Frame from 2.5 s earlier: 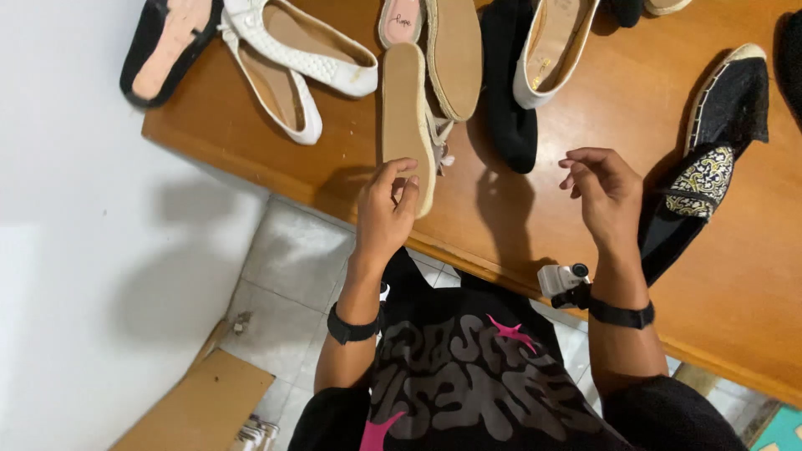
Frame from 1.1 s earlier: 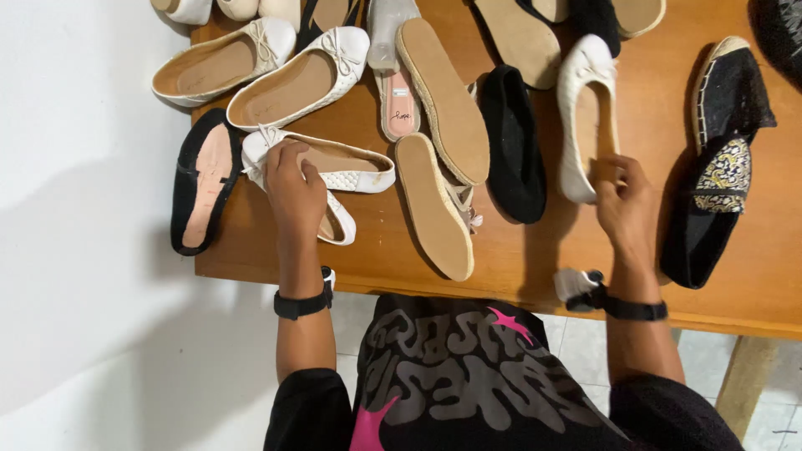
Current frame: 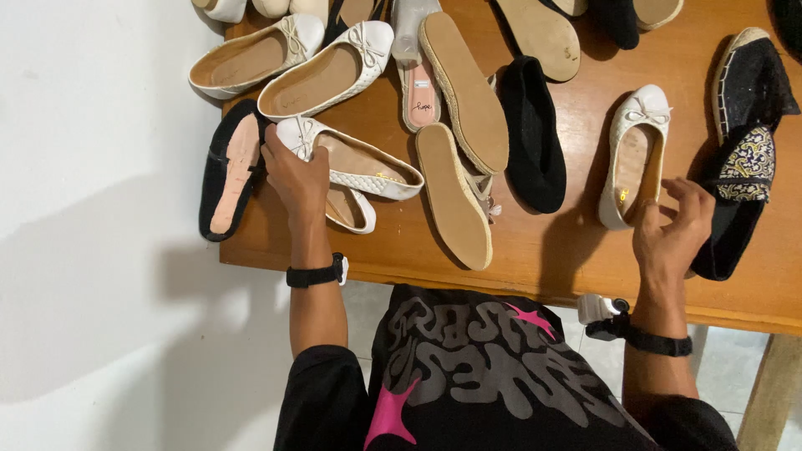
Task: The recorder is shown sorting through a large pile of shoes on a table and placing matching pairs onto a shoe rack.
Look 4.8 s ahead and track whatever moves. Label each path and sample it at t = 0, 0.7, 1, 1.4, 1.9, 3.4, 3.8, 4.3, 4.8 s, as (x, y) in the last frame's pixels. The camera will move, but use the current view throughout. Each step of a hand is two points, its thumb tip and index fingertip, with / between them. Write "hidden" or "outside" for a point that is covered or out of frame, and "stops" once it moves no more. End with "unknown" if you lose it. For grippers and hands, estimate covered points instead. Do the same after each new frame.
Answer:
white quilted ballet flat with bow: (634, 157) (624, 156) (624, 156) (624, 156) (624, 156) (633, 178) (619, 184) (614, 194) (618, 212)
white quilted ballet flat with bow: (351, 159) (533, 203) (601, 215) (630, 219) (658, 189) (630, 180) (620, 185) (619, 199) (596, 219)
left hand: (320, 148)/(270, 126) (499, 161)/(472, 124) (552, 179)/(538, 134) (595, 197)/(582, 155) (620, 194)/(596, 152) (614, 239)/(597, 188) (599, 235)/(584, 195) (602, 240)/(579, 204) (580, 252)/(561, 227)
right hand: (653, 200)/(663, 186) (568, 290)/(579, 226) (598, 281)/(626, 226) (623, 282)/(631, 244) (652, 255)/(664, 218) (683, 239)/(715, 208) (660, 250)/(694, 201) (643, 264)/(682, 214) (630, 285)/(659, 237)

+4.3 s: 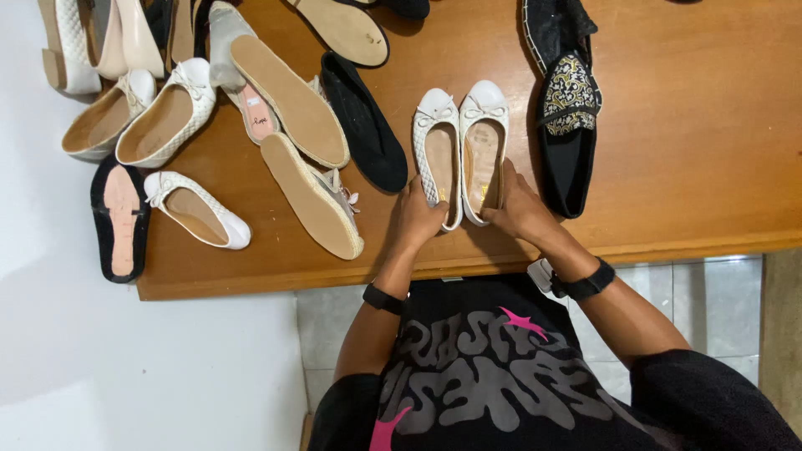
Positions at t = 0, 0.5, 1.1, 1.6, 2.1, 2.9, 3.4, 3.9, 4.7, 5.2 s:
white quilted ballet flat with bow: (484, 153) (491, 172) (514, 202) (646, 267) outside outside outside outside outside outside
white quilted ballet flat with bow: (437, 158) (451, 171) (470, 191) (578, 225) (749, 321) outside outside outside outside outside
left hand: (442, 200)/(418, 172) (439, 217)/(422, 198) (447, 250)/(434, 222) (571, 298)/(561, 259) (781, 416)/(786, 375) outside outside outside outside outside
right hand: (484, 215)/(510, 156) (484, 238)/(501, 184) (496, 282)/(524, 226) (613, 348)/(674, 311) outside outside outside outside outside outside

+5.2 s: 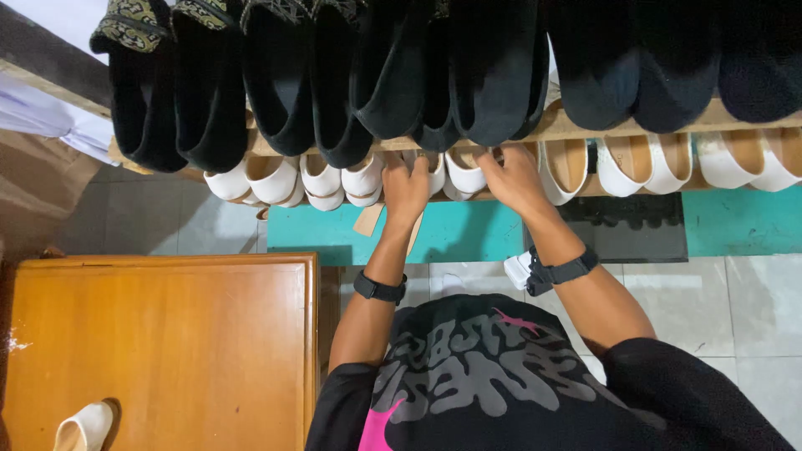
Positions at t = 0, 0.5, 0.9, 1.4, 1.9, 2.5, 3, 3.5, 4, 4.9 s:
white quilted ballet flat with bow: (466, 168) (463, 169) (466, 167) (442, 162) (442, 162) hidden hidden hidden hidden hidden
left hand: (420, 158)/(402, 142) (426, 151)/(405, 140) (444, 163)/(416, 142) (424, 199)/(385, 171) (317, 364)/(309, 346) outside outside outside outside outside
right hand: (479, 154)/(490, 159) (476, 154)/(486, 162) (478, 151)/(489, 144) (483, 170)/(494, 146) (356, 305)/(355, 307) outside outside outside outside outside

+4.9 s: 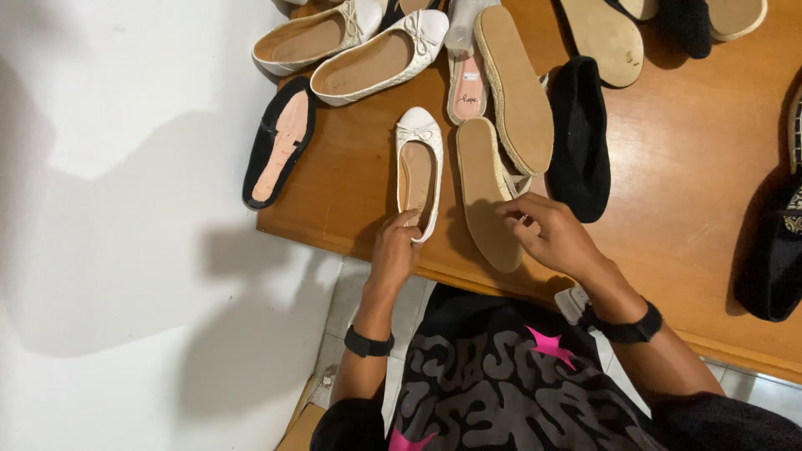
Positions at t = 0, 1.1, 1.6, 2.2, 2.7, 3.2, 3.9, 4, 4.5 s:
white quilted ballet flat with bow: (419, 173) (421, 165) (429, 176) (421, 151) (428, 153) stops
white quilted ballet flat with bow: (380, 59) (383, 89) (376, 174) (379, 173) (388, 170) stops
beige floral espadrille mule: (487, 193) (487, 193) (487, 193) (487, 193) (487, 193) (485, 196) (574, 215) (599, 223) (656, 254)
left hand: (416, 244)/(420, 235) (362, 140)/(365, 133) (388, 198)/(386, 194) (385, 218)/(372, 181) (401, 213)/(381, 177) (469, 233)/(462, 223) (537, 219)/(527, 210) (558, 222)/(542, 208) (622, 265)/(618, 237)
right hand: (509, 220)/(499, 210) (427, 228)/(406, 195) (451, 247)/(443, 208) (445, 225)/(446, 213) (455, 225)/(444, 203) (508, 237)/(521, 212) (612, 270)/(614, 241) (650, 273)/(644, 251) (747, 286)/(724, 269)

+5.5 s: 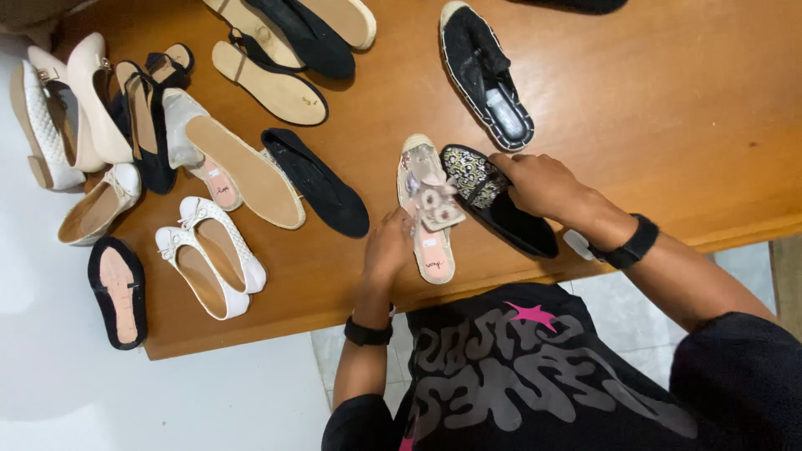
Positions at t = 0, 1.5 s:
beige floral espadrille mule: (426, 208) (409, 200)
black loafer with gold embroidery: (497, 200) (472, 186)
cream espadrille with tan sole: (343, 18) outside
left hand: (404, 221)/(406, 218) (286, 97)/(257, 97)
right hand: (513, 188)/(492, 154) (357, 34)/(347, 1)

